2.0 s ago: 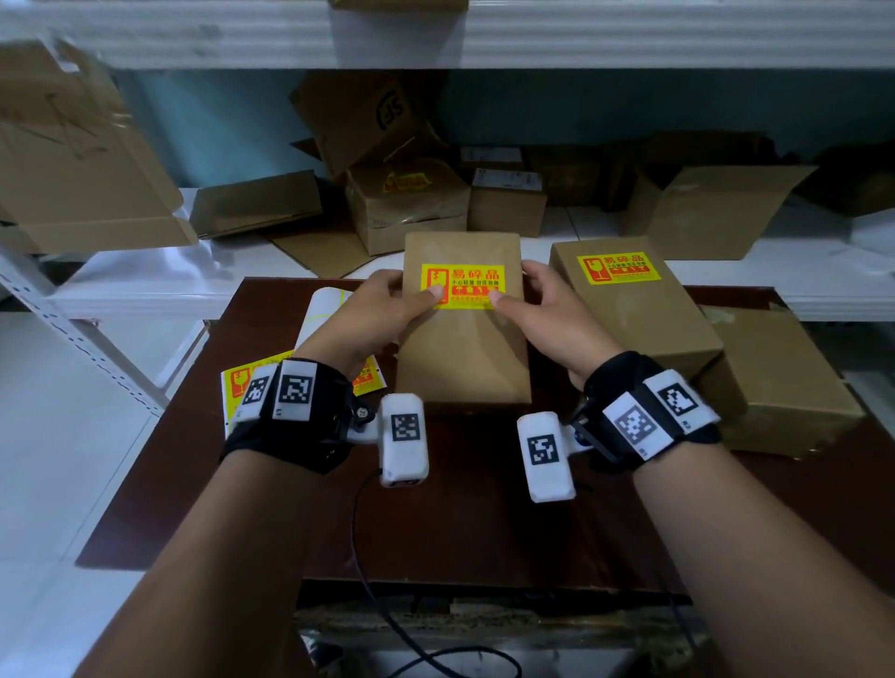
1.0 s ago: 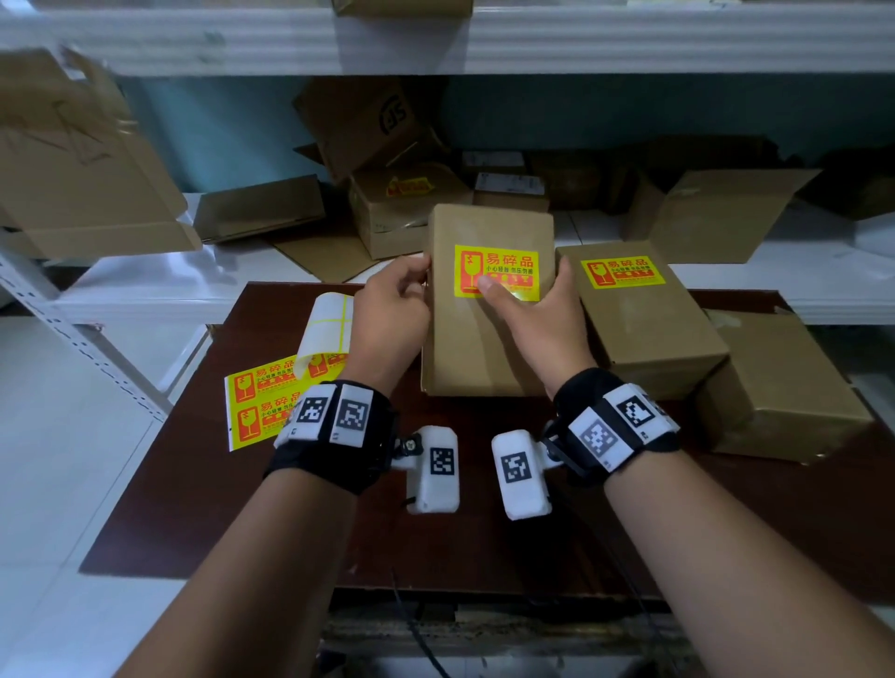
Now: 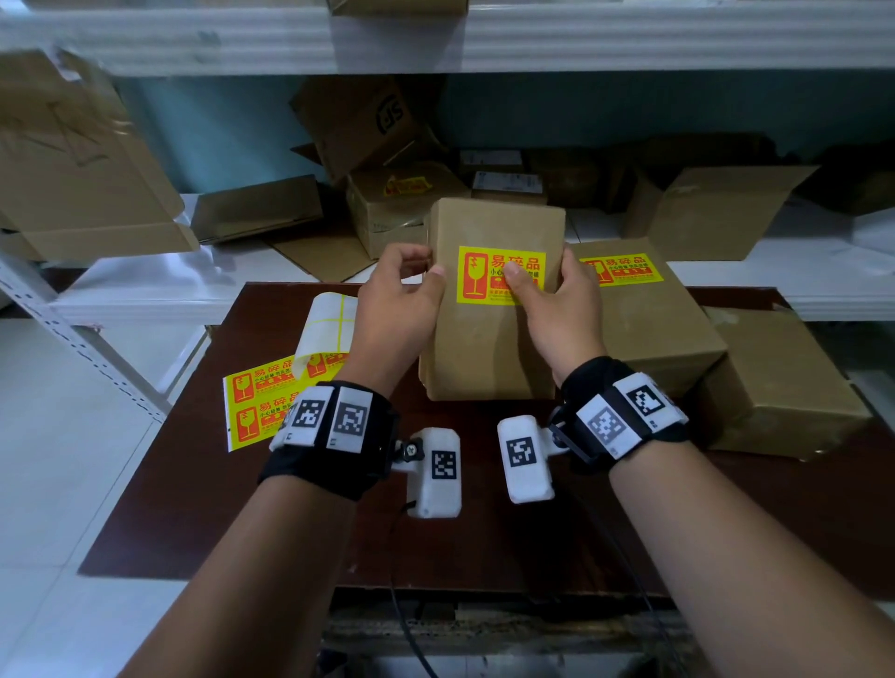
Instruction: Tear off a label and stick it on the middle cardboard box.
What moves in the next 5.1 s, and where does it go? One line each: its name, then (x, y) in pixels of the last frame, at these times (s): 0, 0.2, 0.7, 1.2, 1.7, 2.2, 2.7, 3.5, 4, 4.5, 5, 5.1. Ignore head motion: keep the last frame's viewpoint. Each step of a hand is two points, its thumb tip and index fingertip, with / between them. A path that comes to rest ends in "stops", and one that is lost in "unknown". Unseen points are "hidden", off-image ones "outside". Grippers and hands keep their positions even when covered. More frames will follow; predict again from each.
cardboard box with yellow fragile label: (492, 299) (488, 300) (501, 308) (472, 314) (468, 317) (468, 316) (472, 316) (478, 311) (474, 311) (473, 310) (472, 314) (471, 317)
left hand: (435, 261)/(428, 250) (426, 261)/(422, 250) (440, 272)/(433, 258) (451, 260)/(412, 251) (394, 251)/(406, 272) (427, 260)/(415, 262) (454, 273)/(416, 259) (423, 270)/(413, 255) (422, 271)/(421, 254) (423, 295)/(430, 256) (421, 264)/(416, 253) (445, 257)/(419, 255)
right hand: (508, 258)/(540, 253) (538, 253)/(539, 255) (514, 256)/(553, 251) (536, 253)/(529, 250) (531, 257)/(527, 253) (518, 263)/(527, 255) (492, 275)/(522, 252) (496, 276)/(528, 242) (496, 278)/(527, 243) (496, 281)/(526, 243) (485, 278)/(537, 248) (483, 275)/(547, 241)

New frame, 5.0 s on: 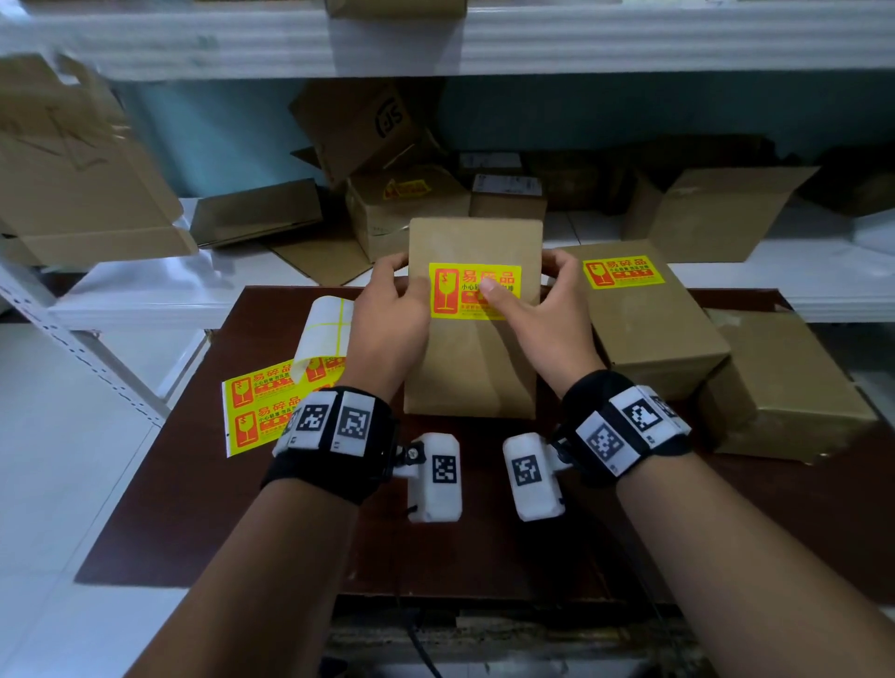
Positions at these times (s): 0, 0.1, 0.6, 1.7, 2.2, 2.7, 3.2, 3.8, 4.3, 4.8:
cardboard box with yellow fragile label: (473, 317) (472, 320) (469, 320) (473, 318) (471, 312) (490, 299) (483, 291) (490, 294) (498, 297) (494, 289)
left hand: (420, 267)/(415, 256) (445, 260)/(419, 258) (421, 262)/(407, 261) (437, 269)/(414, 261) (439, 292)/(420, 253) (481, 325)/(425, 226) (479, 315)/(416, 211) (481, 325)/(423, 218) (494, 332)/(438, 215) (486, 324)/(425, 210)
right hand: (485, 281)/(537, 251) (484, 277)/(548, 244) (507, 263)/(521, 244) (494, 276)/(512, 244) (499, 292)/(527, 246) (478, 271)/(531, 240) (537, 254)/(527, 239) (535, 253)/(534, 252) (500, 243)/(539, 242) (545, 223)/(547, 227)

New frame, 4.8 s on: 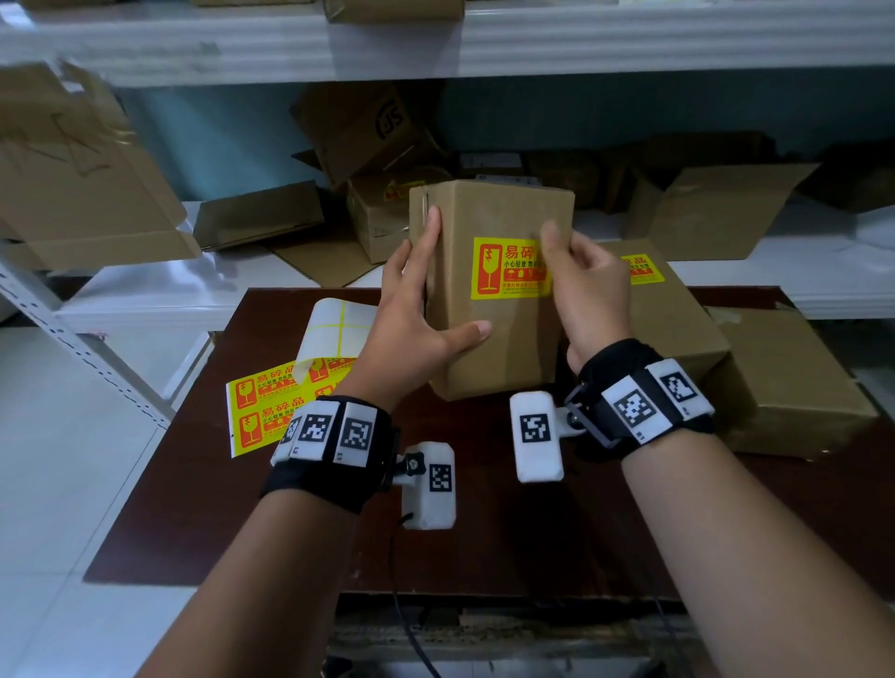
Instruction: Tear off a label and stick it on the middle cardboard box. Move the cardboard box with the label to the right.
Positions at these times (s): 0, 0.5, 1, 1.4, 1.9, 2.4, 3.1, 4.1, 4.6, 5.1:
cardboard box with yellow fragile label: (494, 289) (497, 291) (486, 285) (473, 278) (472, 279) (480, 279) (468, 298) (481, 310) (491, 310) (527, 312)
cardboard box with yellow fragile label: (660, 315) (660, 315) (660, 315) (660, 315) (660, 315) (660, 315) (660, 315) (632, 305) (748, 295) (748, 295)
small plain cardboard box: (786, 380) (786, 380) (786, 380) (786, 380) (786, 380) (786, 380) (786, 380) (786, 380) (793, 371) (702, 232)
left hand: (486, 323)/(425, 211) (487, 325)/(429, 211) (481, 319)/(414, 211) (465, 308)/(398, 208) (465, 307)/(398, 210) (481, 311)/(411, 207) (430, 279)/(400, 273) (454, 298)/(426, 286) (470, 300)/(436, 287) (501, 305)/(471, 288)
right hand: (544, 223)/(547, 227) (542, 245)/(547, 238) (483, 259)/(538, 219) (526, 242)/(542, 222) (519, 267)/(529, 232) (483, 265)/(538, 221) (601, 251)/(601, 223) (583, 315)/(588, 285) (692, 379)/(765, 315) (651, 249)/(707, 171)

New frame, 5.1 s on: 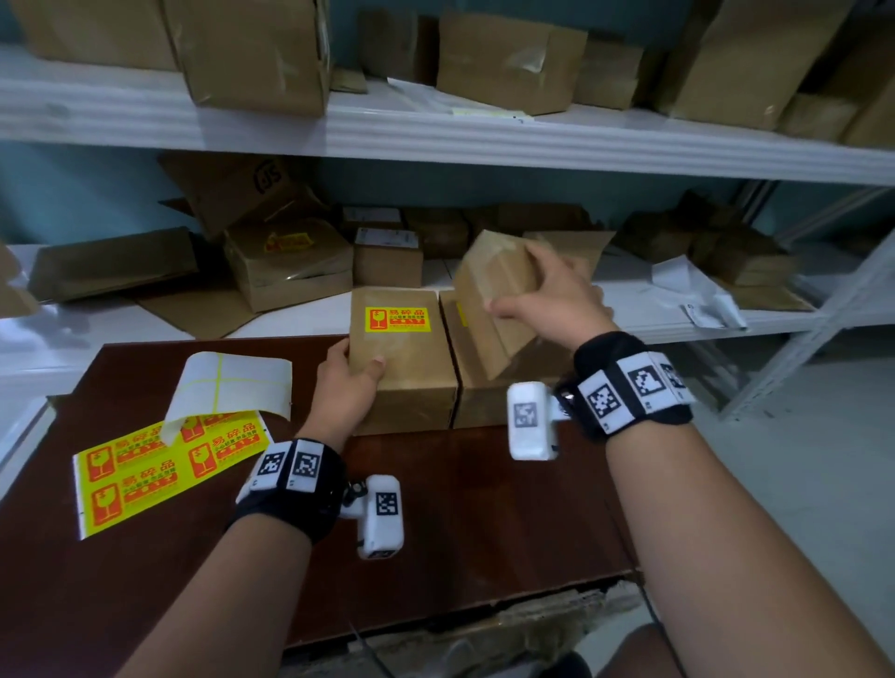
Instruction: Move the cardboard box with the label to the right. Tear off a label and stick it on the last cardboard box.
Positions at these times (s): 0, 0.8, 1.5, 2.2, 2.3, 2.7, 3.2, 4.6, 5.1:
cardboard box with yellow fragile label: (401, 356) (432, 364) stops
small plain cardboard box: (501, 302) (286, 363) (378, 407) (354, 417) (349, 419) (331, 423) (323, 427) (332, 429) (332, 429)
sheet of yellow fragile labels: (173, 463) (173, 463) (173, 463) (173, 463) (173, 463) (169, 458) (211, 424) (354, 338) (334, 316)
curled white backing paper: (231, 387) (231, 387) (231, 387) (231, 387) (231, 387) (231, 387) (225, 368) (195, 378) (195, 378)
left hand: (379, 352)/(352, 336) (280, 325)/(278, 320) (357, 390)/(367, 382) (232, 396)/(244, 403) (224, 396)/(231, 402) (160, 456)/(97, 455) (194, 415)/(175, 400) (280, 350)/(284, 347) (290, 333)/(298, 333)
right hand: (489, 304)/(525, 244) (292, 324)/(321, 298) (389, 390)/(416, 352) (377, 400)/(378, 358) (371, 401)/(373, 359) (356, 404)/(359, 362) (349, 408)/(352, 365) (420, 336)/(415, 326) (388, 326)/(390, 304)

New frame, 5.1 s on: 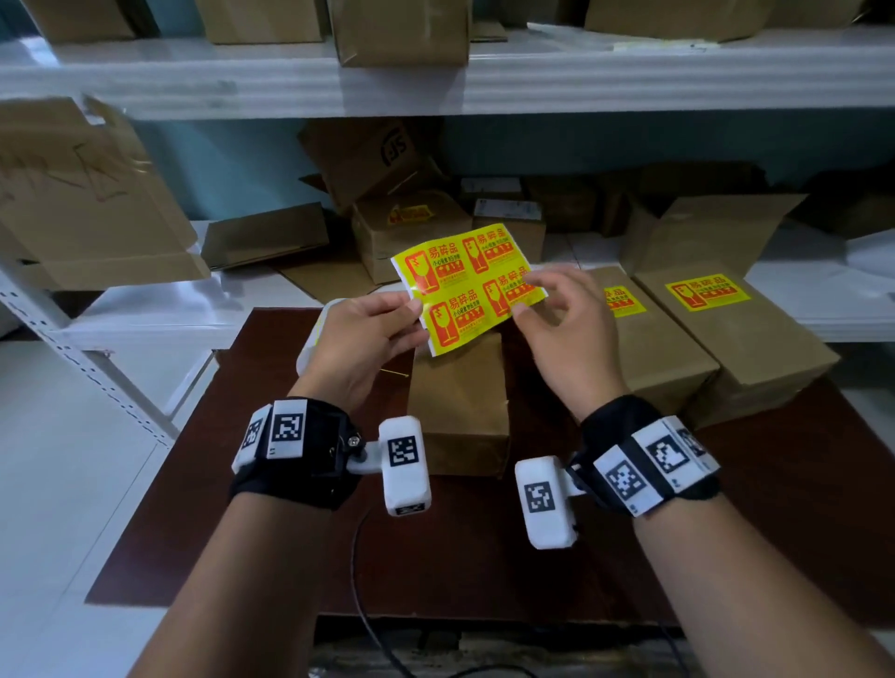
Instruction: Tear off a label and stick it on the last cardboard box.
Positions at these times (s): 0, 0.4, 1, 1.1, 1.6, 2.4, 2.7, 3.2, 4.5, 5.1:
sheet of yellow fragile labels: (468, 287) (517, 278) (489, 296) (486, 298) (486, 313) (463, 332) (463, 333) (463, 350) (475, 378) (471, 380)
left hand: (416, 304)/(423, 304) (456, 315)/(464, 317) (461, 329)/(467, 329) (461, 328)/(466, 328) (460, 330)/(469, 335) (463, 337)/(468, 342) (462, 339)/(468, 345) (453, 334)/(461, 340) (457, 334)/(467, 345) (459, 329)/(464, 341)
right hand: (518, 301)/(522, 277) (476, 320)/(474, 310) (470, 328)/(472, 311) (469, 327)/(472, 314) (469, 330)/(467, 331) (476, 334)/(467, 335) (470, 333)/(464, 336) (462, 339)/(462, 333) (467, 332)/(462, 335) (467, 332)/(463, 339)

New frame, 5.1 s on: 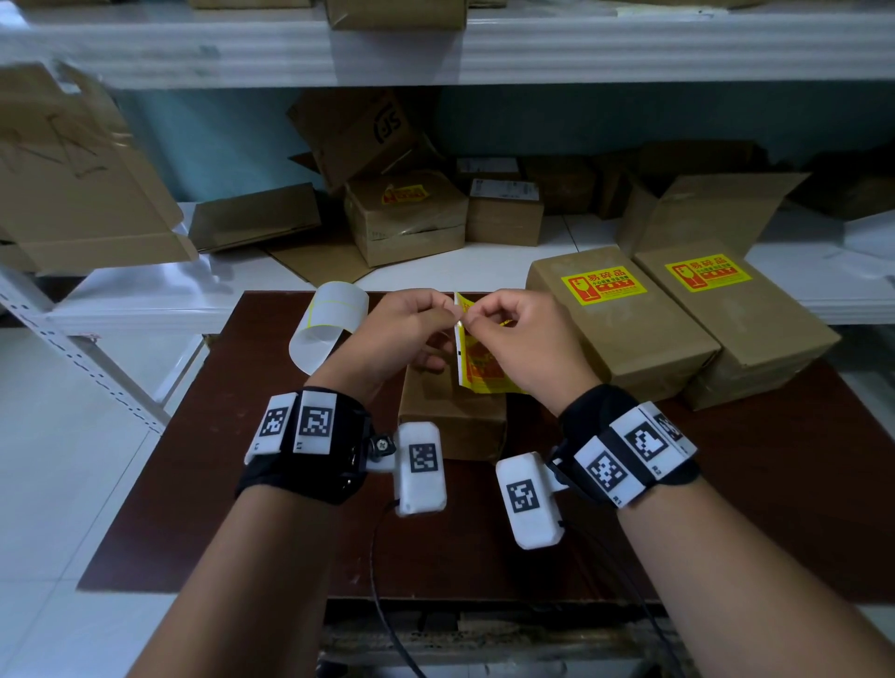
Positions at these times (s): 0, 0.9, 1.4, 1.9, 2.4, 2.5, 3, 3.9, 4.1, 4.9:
right hand: (466, 312)/(462, 320) (465, 306)/(460, 317) (469, 304)/(462, 314) (473, 308)/(467, 316) (471, 307)/(464, 317) (472, 309)/(465, 320) (471, 305)/(457, 315) (486, 303)/(475, 319) (490, 301)/(478, 314) (497, 298)/(483, 310)

